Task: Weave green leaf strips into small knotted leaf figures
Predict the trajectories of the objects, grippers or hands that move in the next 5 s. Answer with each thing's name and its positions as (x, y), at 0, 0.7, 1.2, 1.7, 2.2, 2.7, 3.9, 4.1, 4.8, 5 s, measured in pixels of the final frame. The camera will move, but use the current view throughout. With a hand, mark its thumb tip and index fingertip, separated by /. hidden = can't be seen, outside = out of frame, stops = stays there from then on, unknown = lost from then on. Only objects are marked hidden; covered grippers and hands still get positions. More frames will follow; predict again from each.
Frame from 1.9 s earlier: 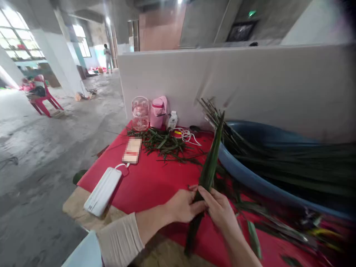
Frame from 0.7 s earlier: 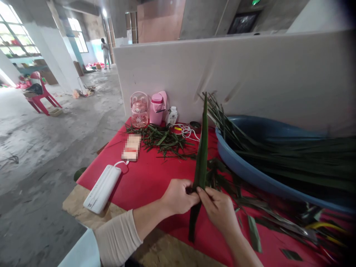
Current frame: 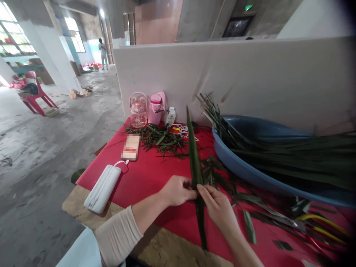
long green palm leaf: (196, 174) (201, 200) (191, 198) (193, 202) (193, 194) (199, 206) (191, 182) (191, 181) (184, 171) (188, 163)
left hand: (200, 197)/(198, 195) (202, 216)/(208, 213) (197, 194)/(201, 191) (187, 141)/(188, 141) unknown
right hand: (195, 186)/(197, 198) (202, 223)/(201, 236) (197, 224)/(198, 240) (199, 228)/(204, 247) (200, 228)/(204, 245) (201, 228)/(204, 245) (197, 202)/(197, 209) (195, 198)/(199, 208) (195, 191)/(192, 198) (198, 191)/(196, 198)

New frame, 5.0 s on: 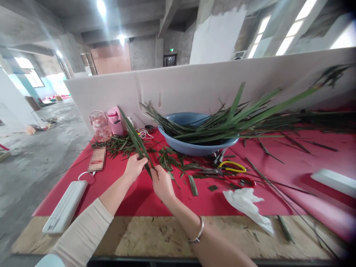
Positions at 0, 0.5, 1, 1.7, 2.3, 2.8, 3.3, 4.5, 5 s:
long green palm leaf: (141, 151) (146, 143) (143, 140) (155, 146) (151, 154) (144, 154) (144, 146) (136, 148) (149, 145)
left hand: (147, 160)/(148, 158) (144, 127)/(143, 128) (127, 88)/(127, 89) (115, 70)/(116, 86) (153, 166)/(157, 167) (147, 165)/(148, 172) (145, 166)/(147, 171) (143, 162)/(146, 162) (154, 160)/(154, 159)
right hand: (152, 169)/(153, 175) (156, 167)/(156, 174) (156, 168)/(158, 175) (158, 166)/(159, 173) (153, 168)/(155, 174) (149, 144)/(145, 144) (144, 131)/(142, 133) (145, 166)/(150, 166) (152, 161)/(156, 165)

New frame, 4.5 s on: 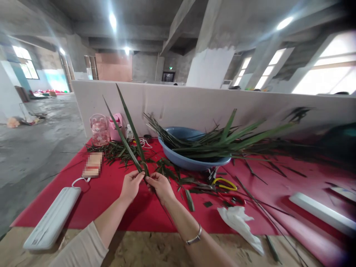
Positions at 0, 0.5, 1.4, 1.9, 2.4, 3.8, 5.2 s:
long green palm leaf: (139, 157) (152, 156) (146, 157) (148, 156) (137, 155) (139, 158) (131, 167)
left hand: (146, 173)/(148, 173) (157, 172)/(156, 171) (153, 174)/(152, 177) (152, 174)/(153, 176) (148, 174)/(148, 173) (148, 173)/(149, 177) (147, 177)/(149, 175)
right hand: (146, 177)/(150, 178) (154, 173)/(158, 178) (151, 177)/(154, 179) (150, 177)/(154, 180) (182, 182)/(181, 183) unknown

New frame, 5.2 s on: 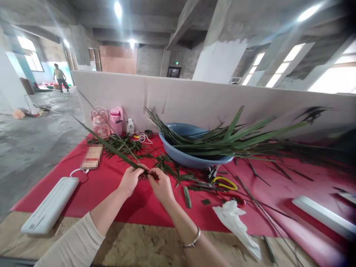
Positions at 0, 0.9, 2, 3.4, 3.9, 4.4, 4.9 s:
long green palm leaf: (129, 159) (134, 149) (156, 156) (146, 155) (145, 153) (147, 154) (158, 160)
left hand: (144, 170)/(146, 168) (148, 167)/(149, 164) (156, 177)/(156, 181) (148, 167)/(152, 165) (147, 166)/(151, 164) (150, 170)/(151, 172) (156, 175)/(158, 179)
right hand: (150, 175)/(148, 174) (149, 172)/(147, 180) (159, 167)/(156, 169) (148, 175)/(146, 180) (146, 174)/(145, 181) (158, 169)/(157, 177) (159, 167)/(160, 167)

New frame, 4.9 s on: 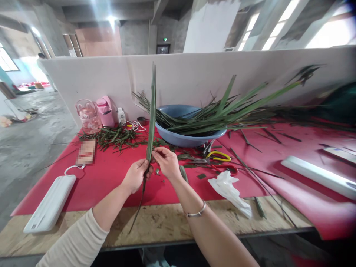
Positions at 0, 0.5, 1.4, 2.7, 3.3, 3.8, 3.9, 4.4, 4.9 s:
long green palm leaf: (150, 145) (151, 145) (139, 143) (142, 149) (136, 153) (140, 152) stops
left hand: (150, 160)/(153, 163) (150, 160)/(154, 163) (143, 156)/(146, 156) (141, 153)/(146, 153) (129, 146)/(132, 146) (136, 151)/(135, 151) (135, 150)/(133, 151) (141, 155)/(137, 148) (142, 156)/(139, 149)
right hand: (152, 152)/(153, 151) (154, 151)/(154, 150) (145, 156)/(145, 158) (142, 161)/(141, 164) stops

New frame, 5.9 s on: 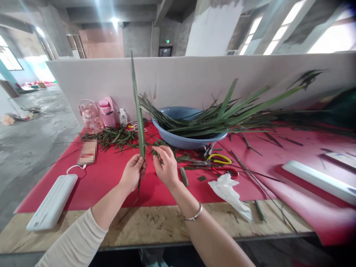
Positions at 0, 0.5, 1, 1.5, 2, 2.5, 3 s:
long green palm leaf: (141, 141) (143, 142) (138, 136) (138, 137) (139, 138) (150, 142) (138, 174)
left hand: (147, 157)/(146, 159) (145, 157)/(145, 160) (140, 155)/(141, 157) (140, 156)/(141, 157) (140, 156)/(142, 158) (142, 157)/(146, 160) (137, 155)/(141, 152)
right hand: (156, 156)/(151, 148) (148, 159)/(140, 157) unknown

